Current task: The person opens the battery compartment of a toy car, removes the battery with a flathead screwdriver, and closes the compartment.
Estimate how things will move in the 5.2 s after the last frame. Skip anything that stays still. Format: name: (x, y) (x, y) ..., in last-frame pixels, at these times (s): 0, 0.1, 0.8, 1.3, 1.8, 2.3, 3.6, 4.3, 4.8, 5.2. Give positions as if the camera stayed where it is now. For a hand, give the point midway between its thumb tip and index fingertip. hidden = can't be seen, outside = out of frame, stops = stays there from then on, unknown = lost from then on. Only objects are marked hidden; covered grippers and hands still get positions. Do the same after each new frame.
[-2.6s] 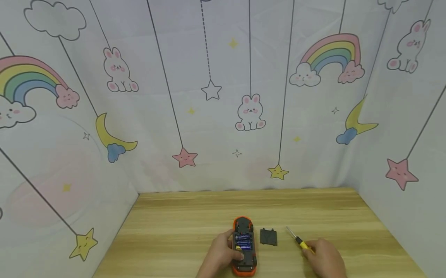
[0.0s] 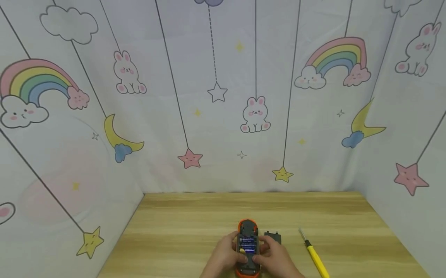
left hand: (238, 243) (238, 243) (249, 252) (245, 248) stops
right hand: (252, 245) (252, 245) (252, 248) (252, 246) (259, 233) (258, 228) (256, 232) (248, 240) (245, 244) (247, 243)

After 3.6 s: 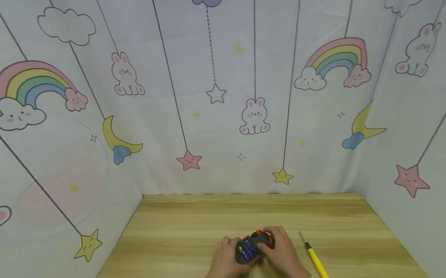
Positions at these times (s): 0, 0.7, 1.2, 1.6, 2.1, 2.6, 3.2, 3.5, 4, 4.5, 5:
blue AA battery: (250, 246) (250, 246) (248, 247) (248, 246) (249, 246) (251, 247) (256, 244) (269, 244) (289, 248) (296, 255) (297, 255)
right hand: (255, 234) (247, 242) (244, 247) (246, 246) (247, 247) (249, 248) (254, 245) (267, 246) (286, 251) (293, 257) (295, 258)

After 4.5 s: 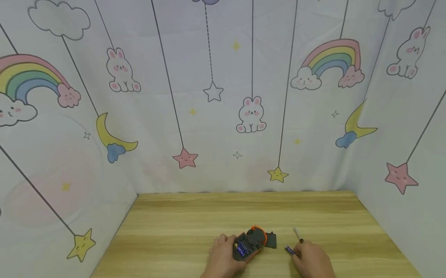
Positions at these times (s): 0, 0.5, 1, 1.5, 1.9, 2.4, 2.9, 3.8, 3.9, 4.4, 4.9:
right hand: (287, 254) (289, 255) (283, 247) (280, 254) (281, 251) (282, 250) (276, 244) (242, 242) (240, 243) (236, 247) (238, 247)

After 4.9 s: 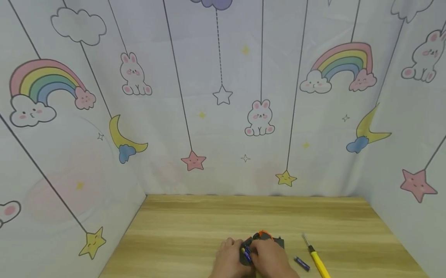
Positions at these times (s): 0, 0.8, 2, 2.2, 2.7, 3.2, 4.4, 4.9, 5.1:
blue AA battery: (249, 251) (249, 250) (256, 253) (261, 254) (279, 255) (294, 261) stops
right hand: (245, 251) (249, 253) (256, 254) (259, 254) (276, 255) (289, 262) (292, 268) stops

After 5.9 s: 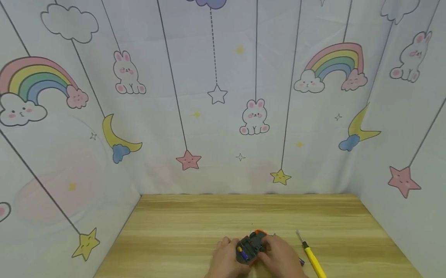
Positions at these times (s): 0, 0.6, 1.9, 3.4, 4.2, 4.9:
blue AA battery with yellow tip: (243, 253) (242, 252) (245, 252) (276, 258) (282, 262) (283, 260)
right hand: (255, 247) (240, 251) (242, 254) (272, 258) (277, 264) (275, 259)

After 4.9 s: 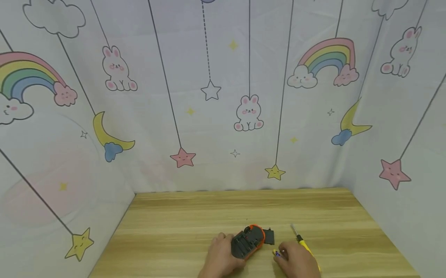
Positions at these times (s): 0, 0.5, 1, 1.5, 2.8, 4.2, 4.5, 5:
left hand: (236, 248) (235, 247) (236, 247) (232, 249) (229, 239) (230, 235) (232, 237) (233, 239)
right hand: (270, 253) (248, 241) (245, 242) (245, 240) (241, 237) (247, 231) (254, 228) (258, 230)

